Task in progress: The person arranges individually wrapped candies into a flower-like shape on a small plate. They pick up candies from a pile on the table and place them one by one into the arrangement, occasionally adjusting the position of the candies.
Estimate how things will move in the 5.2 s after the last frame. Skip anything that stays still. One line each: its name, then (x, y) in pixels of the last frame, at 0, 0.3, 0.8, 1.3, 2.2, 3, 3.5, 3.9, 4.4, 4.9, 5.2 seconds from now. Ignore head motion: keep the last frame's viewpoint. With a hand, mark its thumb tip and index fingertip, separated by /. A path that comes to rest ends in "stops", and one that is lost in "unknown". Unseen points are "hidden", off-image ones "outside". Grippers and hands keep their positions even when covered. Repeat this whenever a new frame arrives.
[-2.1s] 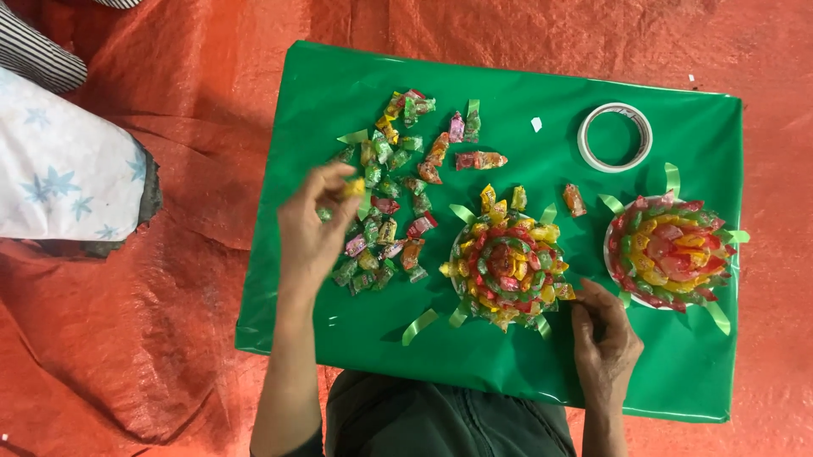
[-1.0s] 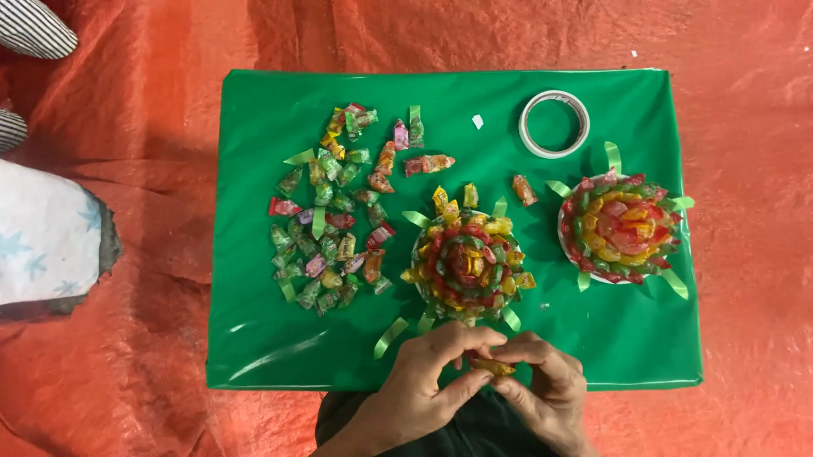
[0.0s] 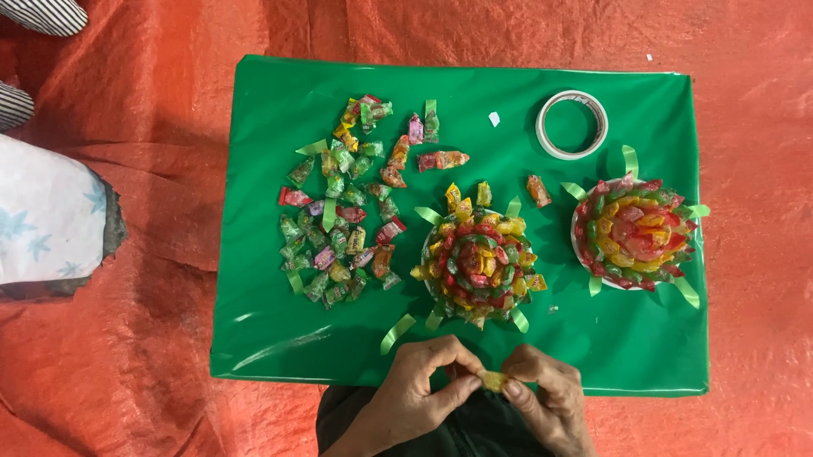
pale yellow wrapped candy: (494, 381) (497, 373) (533, 365) (620, 333) (568, 336) (548, 282) (536, 280) stops
left hand: (481, 376)/(483, 373) (484, 371)/(482, 372) (486, 353)/(496, 344) (373, 272)/(379, 239) (391, 254)/(390, 220) (392, 256)/(393, 222) (393, 258)/(396, 225) (392, 260)/(394, 226) stops
right hand: (505, 381)/(506, 383) (512, 374)/(511, 356) (542, 372)/(545, 361) (634, 340)/(625, 330) (585, 342)/(576, 333) (557, 291)/(564, 285) (544, 287)/(550, 286) (543, 287)/(549, 285) (538, 278)/(540, 275) (538, 284)/(538, 273) (535, 282)/(534, 272)

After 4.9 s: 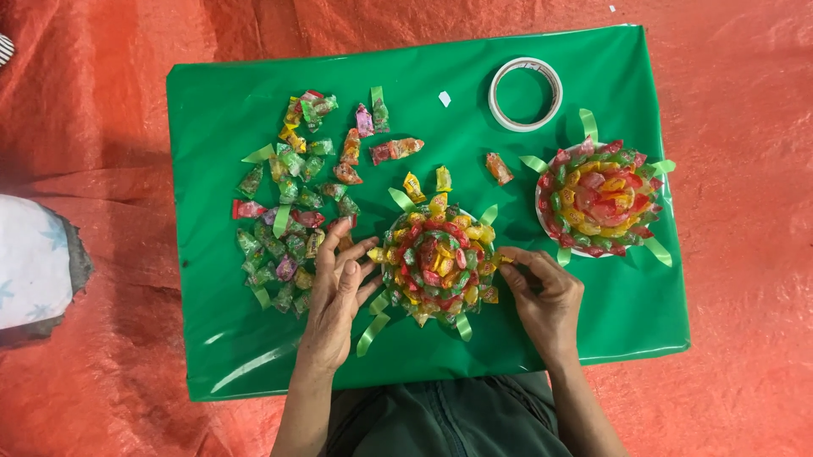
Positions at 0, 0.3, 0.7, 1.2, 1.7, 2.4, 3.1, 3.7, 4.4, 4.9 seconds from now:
pale yellow wrapped candy: (499, 259) (497, 258) (495, 260) (502, 266) (513, 276) (499, 265) stops
right hand: (505, 264)/(503, 254) (502, 263)/(499, 253) (512, 270)/(506, 258) (517, 270)/(511, 266) (524, 275)/(531, 269) (505, 258)/(511, 258) (501, 267)/(503, 260) (504, 272)/(505, 256) (500, 271)/(501, 256) (518, 270)/(514, 244)

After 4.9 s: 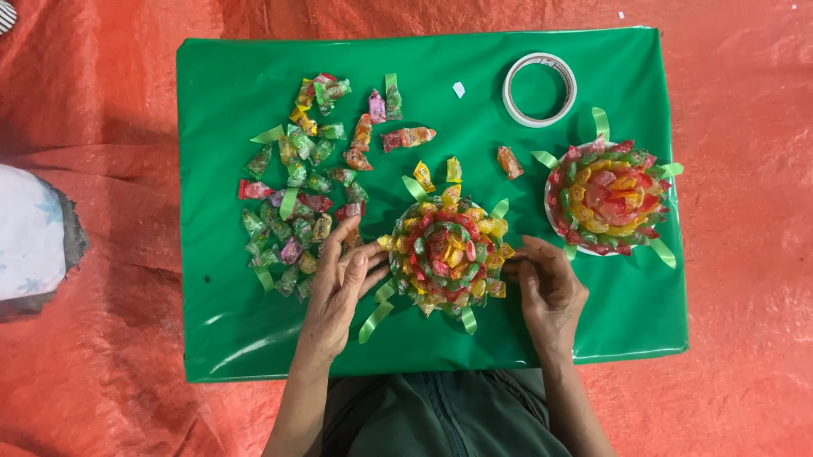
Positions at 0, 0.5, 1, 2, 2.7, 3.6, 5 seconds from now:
bright yellow wrapped candy: (304, 122) (304, 122) (304, 122) (304, 122) (304, 122) (304, 122) (298, 170)
left hand: (358, 257)/(355, 220) (277, 283)/(281, 240) (245, 290)/(255, 249) (306, 261)/(292, 240) (300, 148)/(277, 115) (281, 198)/(282, 194) (286, 168)/(283, 167)
right hand: (524, 265)/(523, 238) (544, 282)/(539, 275) stops

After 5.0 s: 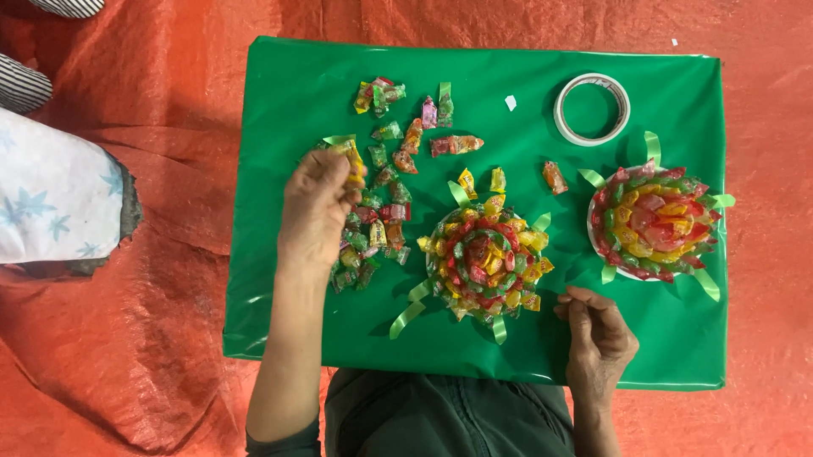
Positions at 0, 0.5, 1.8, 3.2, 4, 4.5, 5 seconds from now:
bright yellow wrapped candy: (354, 166) (373, 225) (411, 245) (405, 268) (409, 265) (426, 298) (459, 341)
left hand: (345, 163)/(341, 162) (370, 217)/(358, 192) (407, 251)/(398, 248) (391, 269)/(389, 262) (395, 267)/(395, 260) (412, 300)/(417, 287) (447, 352)/(439, 343)
right hand: (576, 300)/(571, 293) (575, 301)/(569, 293) (576, 300)/(569, 293) (575, 301)/(570, 296) (575, 301)/(569, 294) (592, 308)/(584, 301) (576, 350)/(570, 344)

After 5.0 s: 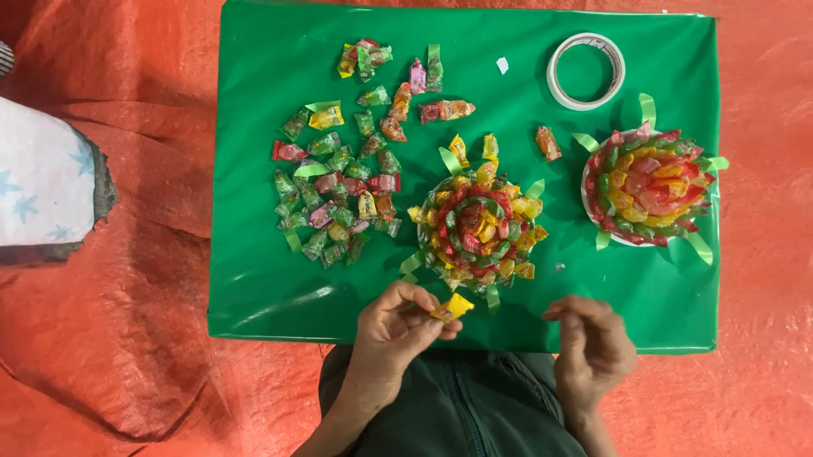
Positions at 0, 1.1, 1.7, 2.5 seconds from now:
bright yellow wrapped candy: (452, 308) (502, 326) (487, 366) (527, 312)
left hand: (440, 320)/(432, 312) (506, 345)/(498, 319) (480, 359)/(475, 337) (479, 299)/(486, 294)
right hand: (571, 313)/(565, 307) (507, 347)/(504, 338) (500, 380)/(502, 373) (541, 329)/(547, 325)

